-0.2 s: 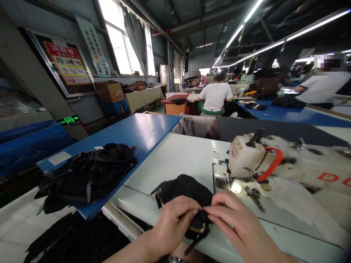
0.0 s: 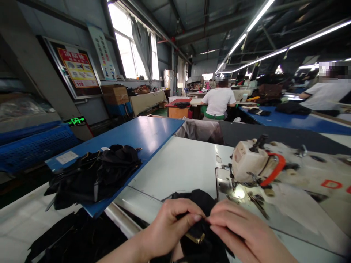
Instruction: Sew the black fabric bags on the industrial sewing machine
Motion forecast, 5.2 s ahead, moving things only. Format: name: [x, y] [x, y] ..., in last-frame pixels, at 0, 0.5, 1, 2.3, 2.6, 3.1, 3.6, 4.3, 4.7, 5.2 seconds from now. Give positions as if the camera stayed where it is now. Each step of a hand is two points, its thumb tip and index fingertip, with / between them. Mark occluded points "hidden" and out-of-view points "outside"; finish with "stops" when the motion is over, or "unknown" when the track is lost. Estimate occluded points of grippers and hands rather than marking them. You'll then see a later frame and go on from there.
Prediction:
black fabric zipper bag: [193, 219] [198, 252] [194, 241] [192, 212] [200, 217] [199, 217] [202, 214] [203, 205] stops
left hand: [200, 215]/[207, 222] [186, 202]/[187, 182] [185, 189]/[192, 193] [210, 189]/[217, 192] [219, 197]/[224, 200] [225, 198]/[224, 198] [225, 197]/[223, 197] [228, 195]/[226, 194] stops
right hand: [217, 227]/[207, 229] [214, 210]/[212, 220] [204, 192]/[203, 205] [213, 196]/[213, 200] [224, 205]/[225, 206] [226, 200]/[226, 207] [230, 198]/[228, 204] [314, 218]/[315, 223] [320, 218]/[318, 223] [327, 222]/[315, 213]

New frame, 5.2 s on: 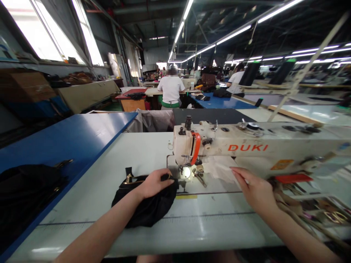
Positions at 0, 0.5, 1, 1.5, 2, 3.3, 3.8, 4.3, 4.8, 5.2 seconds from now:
black fabric zipper bag: [149, 203] [147, 206] [154, 206] [156, 208] [157, 208] [154, 212] [157, 199] [159, 193] [159, 195] [162, 196]
right hand: [235, 174]/[230, 170] [183, 190]/[177, 188] [186, 194]/[183, 195] [187, 197]/[184, 196] [188, 197]/[185, 198] [187, 190]/[183, 191] [186, 182]/[184, 183] [187, 176]/[185, 179] [188, 180]/[186, 181] [190, 181]/[186, 182]

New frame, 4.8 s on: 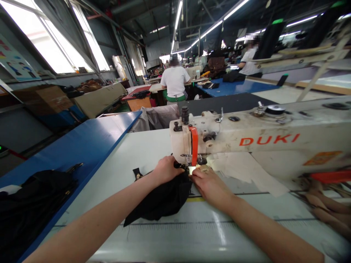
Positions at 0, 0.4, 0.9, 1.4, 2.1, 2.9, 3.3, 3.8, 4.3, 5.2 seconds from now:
black fabric zipper bag: [162, 197] [164, 200] [161, 201] [160, 201] [160, 200] [161, 197] [146, 221] [132, 215] [125, 227] [113, 230]
left hand: [182, 170]/[178, 162] [184, 185]/[192, 181] [182, 183]/[190, 181] [177, 185]/[185, 181] [176, 182]/[185, 178] [176, 176]/[184, 172] [163, 202]/[176, 195] [112, 232]/[124, 218] [105, 215]/[113, 207] [107, 242]/[111, 225]
right hand: [194, 181]/[192, 182] [196, 182]/[192, 183] [196, 182]/[193, 184] [196, 182]/[192, 183] [195, 180]/[191, 181] [195, 179]/[192, 179] [195, 181]/[191, 182] [187, 194]/[180, 188] [138, 200]/[139, 193] [136, 216]/[132, 214]

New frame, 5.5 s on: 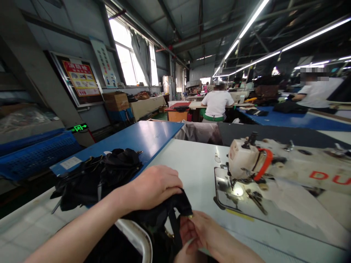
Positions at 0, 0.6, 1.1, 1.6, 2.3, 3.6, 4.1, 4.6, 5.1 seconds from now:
black fabric zipper bag: [162, 213] [186, 197] [195, 189] [196, 188] [201, 185] [200, 185] stops
left hand: [182, 190]/[182, 193] [210, 196]/[210, 199] [217, 218]/[226, 215] [214, 209]/[225, 210] [221, 198]/[232, 201] [218, 198]/[231, 202] [221, 198]/[231, 202] [216, 194]/[224, 193] [217, 194]/[230, 196]

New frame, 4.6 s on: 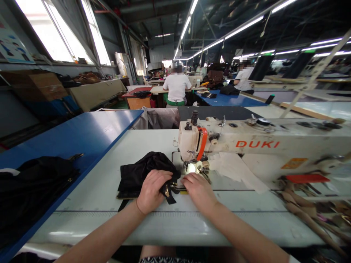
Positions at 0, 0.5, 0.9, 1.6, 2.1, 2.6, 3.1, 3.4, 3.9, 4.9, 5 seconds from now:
black fabric zipper bag: [148, 175] [150, 176] [156, 176] [156, 174] [156, 173] [157, 172] [159, 166] [158, 167] [157, 170] stops
left hand: [167, 183]/[173, 181] [168, 183]/[180, 181] [180, 187]/[186, 186] [180, 188]/[188, 185] [177, 188]/[189, 185] [182, 186]/[187, 184] [184, 176]/[188, 175] [182, 178]/[188, 178] [176, 183]/[189, 182] stops
right hand: [186, 184]/[182, 184] [197, 188]/[188, 185] [196, 189]/[189, 189] [199, 190]/[192, 190] [196, 189]/[188, 187] [196, 188]/[189, 187] [194, 177]/[189, 178] [193, 179]/[190, 181] [193, 180]/[188, 180] [197, 189]/[190, 189] [197, 187]/[190, 188]

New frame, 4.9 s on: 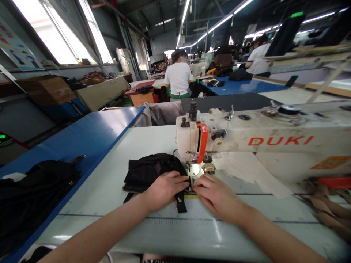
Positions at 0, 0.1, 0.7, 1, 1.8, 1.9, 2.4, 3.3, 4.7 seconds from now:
black fabric zipper bag: [155, 172] [155, 173] [156, 172] [156, 172] [158, 166] [157, 165] [157, 166] [156, 161] [143, 224]
left hand: [177, 187]/[191, 185] [176, 188]/[191, 185] [182, 187]/[190, 186] [184, 188]/[190, 185] [184, 175]/[191, 175] [184, 175]/[191, 174] [181, 175]/[191, 174] [179, 170]/[189, 169] [131, 219]/[133, 214]
right hand: [200, 194]/[192, 193] [200, 192]/[193, 193] [197, 189]/[193, 191] [197, 187]/[191, 188] [197, 177]/[194, 180] [197, 177]/[194, 179] [197, 178]/[194, 179] [199, 177]/[193, 176] [168, 210]/[161, 206]

